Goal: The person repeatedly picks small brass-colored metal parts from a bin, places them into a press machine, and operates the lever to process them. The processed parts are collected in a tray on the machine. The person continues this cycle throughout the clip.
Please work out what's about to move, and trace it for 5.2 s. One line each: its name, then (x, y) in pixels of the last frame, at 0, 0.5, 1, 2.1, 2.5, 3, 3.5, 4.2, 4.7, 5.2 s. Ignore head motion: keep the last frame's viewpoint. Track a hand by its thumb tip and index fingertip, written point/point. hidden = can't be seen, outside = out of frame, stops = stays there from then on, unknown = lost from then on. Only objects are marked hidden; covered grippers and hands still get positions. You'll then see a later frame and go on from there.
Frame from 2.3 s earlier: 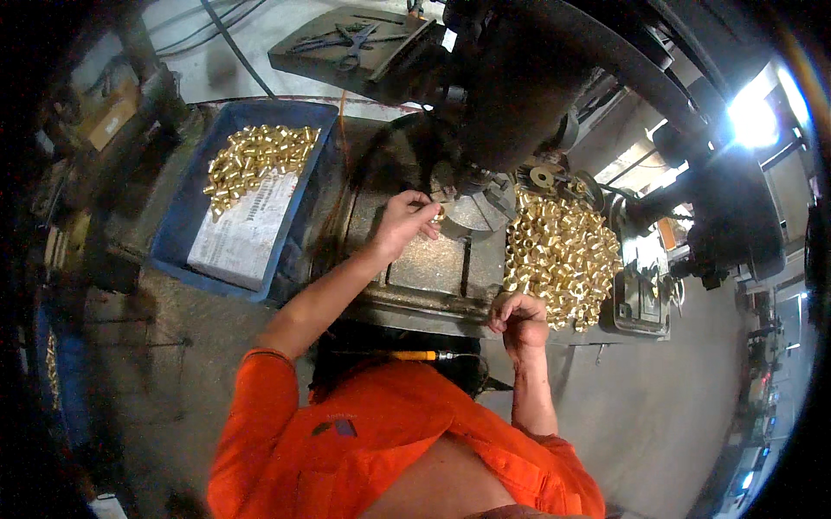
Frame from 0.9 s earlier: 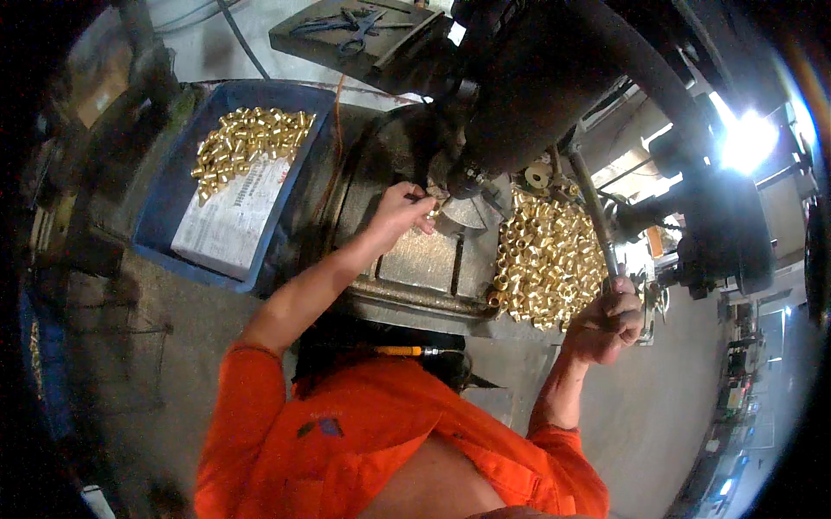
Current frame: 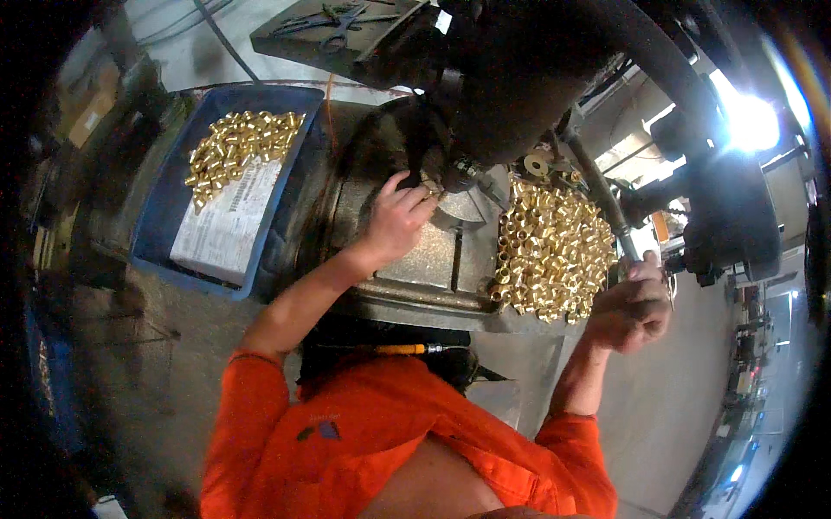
metal feed lever: (604, 200) (602, 139) (594, 83) (594, 83) (594, 83) (594, 83) (594, 83) hidden hidden (597, 196)
small brass fitting: (432, 189) (435, 220) (502, 249) hidden hidden hidden hidden hidden hidden hidden
small brass fitting: hidden hidden hidden hidden hidden (342, 232) (403, 309) (427, 200) stops
left hand: (423, 213)/(436, 199) (436, 228)/(441, 212) (474, 274)/(491, 255) (222, 145)/(219, 132) (225, 140)/(226, 132) (328, 239)/(337, 221) (399, 306)/(401, 299) (427, 190)/(422, 194) stops
right hand: (651, 302)/(637, 314) (588, 286)/(601, 253) (514, 280)/(503, 256) (591, 285)/(593, 265) (580, 318)/(582, 299) (416, 329)/(391, 284) (428, 321)/(420, 314) (535, 284)/(526, 275) (680, 53)/(678, 41) (641, 327)/(630, 318)

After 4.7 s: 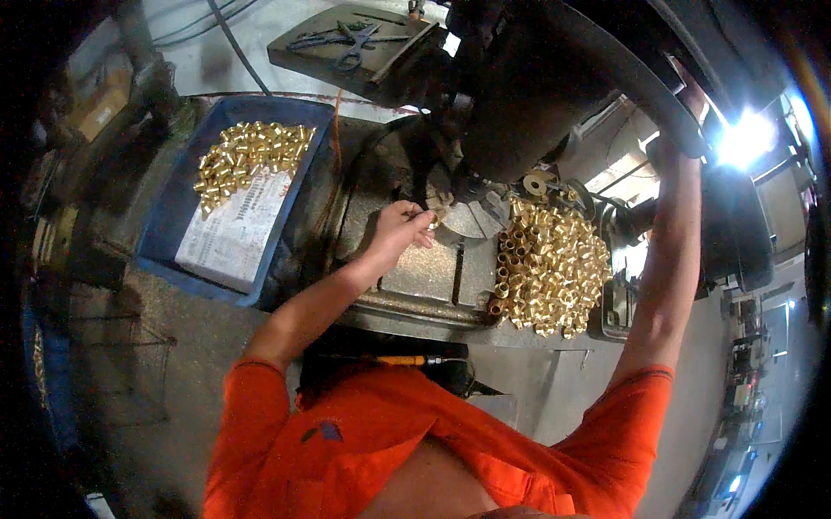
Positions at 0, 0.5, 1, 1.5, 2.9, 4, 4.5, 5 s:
metal feed lever: hidden (586, 211) (637, 164) (597, 212) (574, 102) stops
small brass fitting: (434, 219) (431, 221) (430, 209) (433, 209) (569, 223) hidden hidden hidden
small brass fitting: hidden hidden hidden hidden hidden hidden (224, 161) (399, 273)
left hand: (431, 213)/(426, 215) (430, 212)/(425, 212) (434, 218)/(425, 204) (428, 231)/(433, 219) (311, 204)/(318, 195) (229, 171)/(222, 169) (227, 165)/(225, 159) (385, 277)/(406, 259)
right hand: (668, 73)/(667, 61) (632, 332)/(622, 325) (729, 194)/(718, 195) (643, 323)/(635, 318) (569, 223)/(583, 225) (558, 314)/(551, 292) (531, 332)/(518, 308) (459, 270)/(423, 286)

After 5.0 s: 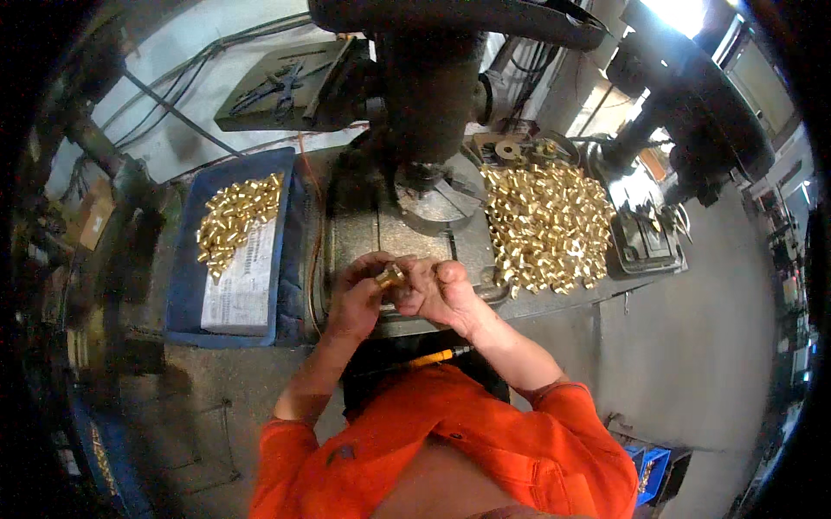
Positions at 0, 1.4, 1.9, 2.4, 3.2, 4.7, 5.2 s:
metal feed lever: (503, 56) hidden (559, 154) (574, 129) (555, 165) hidden hidden
small brass fitting: (390, 275) (422, 218) (419, 220) (417, 214) (415, 206) hidden hidden
left hand: (379, 282)/(394, 260) (417, 207)/(415, 210) (416, 209)/(413, 212) (412, 214)/(406, 211) (414, 227)/(419, 217) (226, 253)/(217, 247) (243, 239)/(243, 234)
right hand: (444, 256)/(417, 281) (590, 8)/outside (658, 248)/(641, 254) (675, 175)/(665, 190) (614, 276)/(613, 268) (588, 224)/(585, 205) (584, 263)/(579, 239)

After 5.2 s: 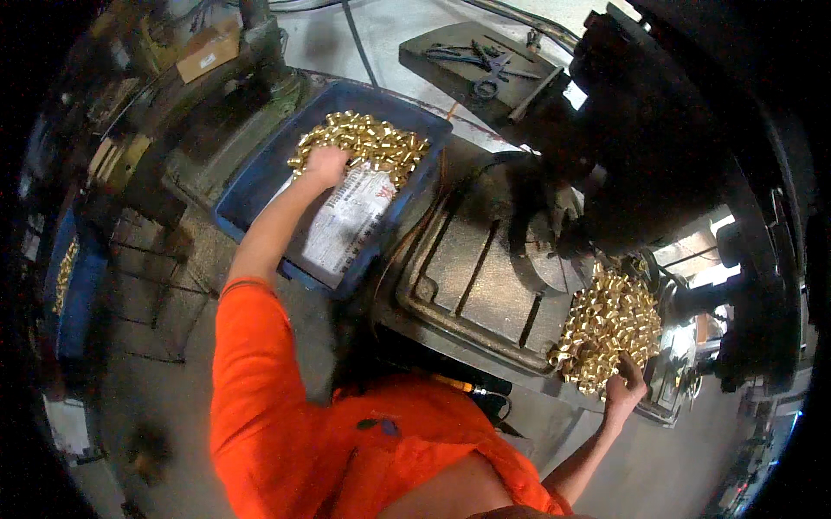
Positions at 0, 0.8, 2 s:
small brass fitting: hidden (460, 341) (525, 264)
left hand: (337, 170)/(339, 165) (475, 336)/(464, 343) (529, 257)/(520, 256)
right hand: (618, 378)/(625, 357) (464, 376)/(472, 365) (718, 237)/(719, 220)

